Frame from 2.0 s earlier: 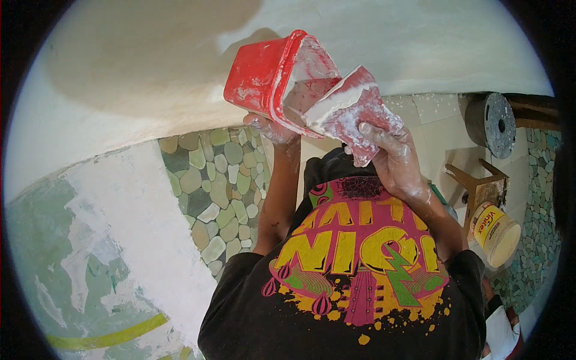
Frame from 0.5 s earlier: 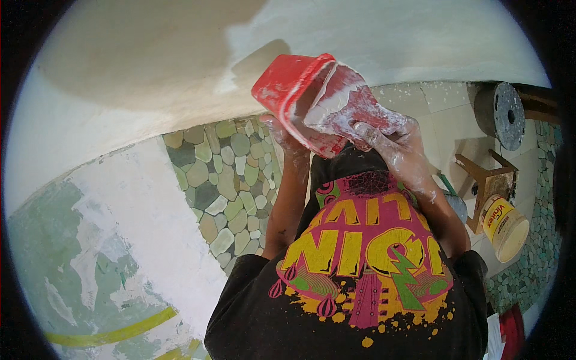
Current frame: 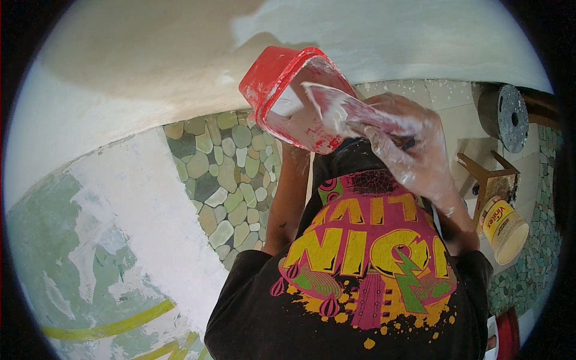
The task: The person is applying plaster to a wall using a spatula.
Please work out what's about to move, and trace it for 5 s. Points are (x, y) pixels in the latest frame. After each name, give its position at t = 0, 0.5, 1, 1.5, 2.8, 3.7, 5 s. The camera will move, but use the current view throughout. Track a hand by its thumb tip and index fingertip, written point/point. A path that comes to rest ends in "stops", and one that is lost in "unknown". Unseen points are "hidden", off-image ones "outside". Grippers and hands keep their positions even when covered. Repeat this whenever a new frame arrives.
red plastic plaster tub: (297, 97) (285, 86) (295, 85) hidden hidden (313, 97) (306, 131)
plaster-covered red spatula: (351, 115) (333, 116) (325, 127) (336, 118) (348, 114) (382, 112) (442, 21)
left hand: (259, 119)/(282, 80) (254, 119)/(269, 75) (251, 99)/(270, 67) unknown
right hand: (369, 135)/(360, 111) (345, 114)/(326, 89) (328, 121)/(320, 114) (339, 128)/(336, 114) (347, 114)/(339, 110) (405, 112)/(393, 95) (439, 42)/(440, 17)

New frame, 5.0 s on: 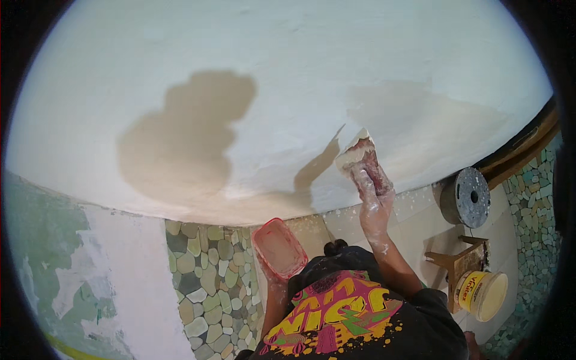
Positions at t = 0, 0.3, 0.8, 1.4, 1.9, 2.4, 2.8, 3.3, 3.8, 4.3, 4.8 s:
red plastic plaster tub: (279, 248) (280, 247) (304, 236) (305, 222) (307, 219) (301, 222) (304, 216) (313, 213) (316, 213) stops
plaster-covered red spatula: (362, 160) (397, 130) (398, 85) (367, 122) (372, 121) (454, 88) (421, 112) (414, 118) (428, 98) (413, 107) (411, 107)
left hand: (257, 250)/(269, 234) (260, 250)/(270, 235) (279, 231)/(297, 216) (280, 217)/(299, 205) (280, 213)/(299, 201) (277, 219)/(293, 207) (280, 210)/(296, 199) (289, 205)/(305, 196) (292, 205)/(309, 194) (291, 204)/(308, 196) (294, 199)/(311, 193)
right hand: (359, 176)/(361, 157) (391, 156)/(393, 130) (385, 109)/(389, 78) (364, 148)/(375, 110) (380, 136)/(379, 115) (444, 98)/(456, 81) (418, 124)/(425, 103) (412, 131)/(419, 110) (427, 114)/(432, 90) (410, 121)/(414, 102) (407, 121)/(407, 101)

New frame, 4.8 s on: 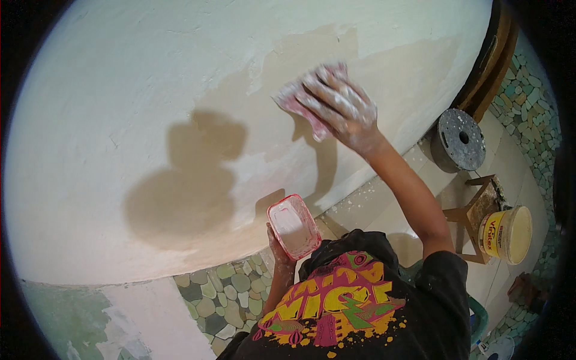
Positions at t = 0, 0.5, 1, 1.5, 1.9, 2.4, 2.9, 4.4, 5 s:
red plastic plaster tub: (293, 227) (293, 234) (289, 237) (288, 235) (287, 234) (291, 237) (287, 238) (290, 237) (293, 240)
plaster-covered red spatula: (311, 99) (316, 88) (317, 110) (324, 114) (294, 106) (304, 130) (264, 109) (307, 123) (258, 143)
left hand: (266, 225)/(281, 212) (265, 236)/(280, 222) (262, 237)/(278, 223) unknown
right hand: (316, 115)/(300, 97) (327, 111)/(320, 75) (332, 119)/(319, 92) (331, 127)/(316, 105) (310, 126)/(306, 89) (315, 140)/(299, 123) (286, 130)/(270, 94) (324, 140)/(302, 113) (277, 160)/(251, 135)

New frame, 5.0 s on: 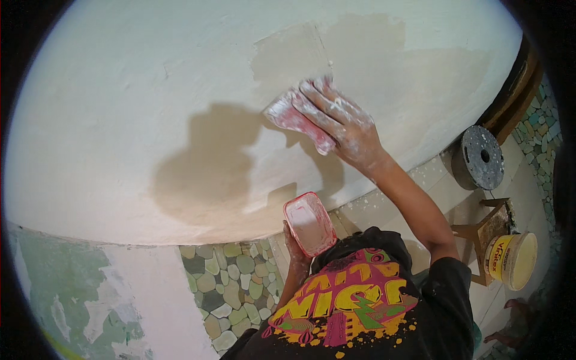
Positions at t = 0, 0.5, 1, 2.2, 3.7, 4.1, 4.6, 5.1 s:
red plastic plaster tub: (310, 224) (314, 221) (313, 223) (321, 213) (294, 225) (284, 226) (281, 231) (279, 230)
plaster-covered red spatula: (300, 112) (289, 90) (295, 88) (319, 86) (256, 148) (284, 143) (318, 115) (293, 141)
left hand: (283, 223)/(302, 210) (287, 218)/(304, 207) (286, 221)/(306, 209) (294, 203)/(316, 191) (269, 219)/(290, 209) (261, 219)/(281, 208) (257, 224)/(276, 214) (255, 227)/(272, 216)
right hand: (315, 132)/(296, 102) (311, 112)/(298, 73) (312, 103)/(312, 67) (330, 100)/(308, 67) (275, 165)/(260, 138) (295, 156)/(282, 139) (319, 137)/(309, 115) (304, 156)/(290, 138)

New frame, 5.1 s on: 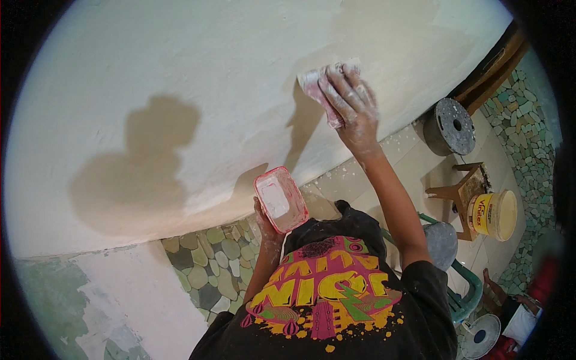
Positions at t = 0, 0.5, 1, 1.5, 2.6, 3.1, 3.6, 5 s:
red plastic plaster tub: (282, 200) (285, 193) (292, 182) (296, 175) (309, 179) (316, 184) (299, 191) (275, 212)
plaster-covered red spatula: (324, 90) (376, 97) (355, 150) (302, 171) (321, 176) (331, 181) (339, 172) (376, 89)
left hand: (254, 199)/(271, 186) (254, 193)/(275, 175) (253, 187)/(273, 165) (254, 185)/(281, 153) (283, 186)/(295, 166) (289, 190)/(300, 171) (275, 199)/(287, 178) (249, 214)/(267, 200)
right hand: (332, 107)/(325, 85) (359, 107)/(356, 85) (360, 152)/(357, 137) (319, 184)/(304, 156) (332, 184)/(315, 164) (335, 191)/(322, 168) (350, 172)/(336, 154) (372, 100)/(374, 91)

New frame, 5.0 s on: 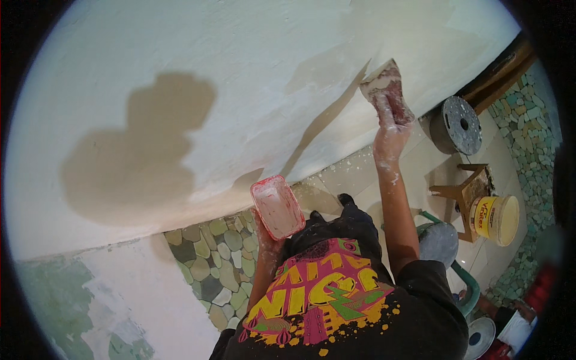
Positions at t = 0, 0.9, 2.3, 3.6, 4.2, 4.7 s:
red plastic plaster tub: (277, 207) (259, 224) (274, 218) (259, 221) (260, 215) (267, 214)
plaster-covered red spatula: (385, 88) (346, 96) (271, 136) (373, 90) (348, 113) (304, 137)
left hand: (252, 209)/(270, 196) (235, 223)/(253, 212) (251, 213)/(267, 201) (236, 224)/(254, 210) (236, 216)/(255, 203) (242, 214)/(261, 203)
right hand: (381, 100)/(383, 91) (337, 109)/(342, 92) (275, 156)/(268, 127) (367, 98)/(370, 86) (342, 124)/(343, 105) (308, 153)/(305, 132)

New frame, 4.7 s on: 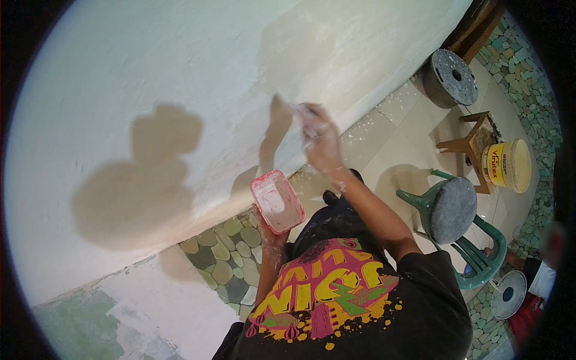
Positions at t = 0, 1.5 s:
plaster-covered red spatula: (297, 113) (315, 50)
right hand: (304, 128)/(297, 107) (303, 71)/(311, 36)

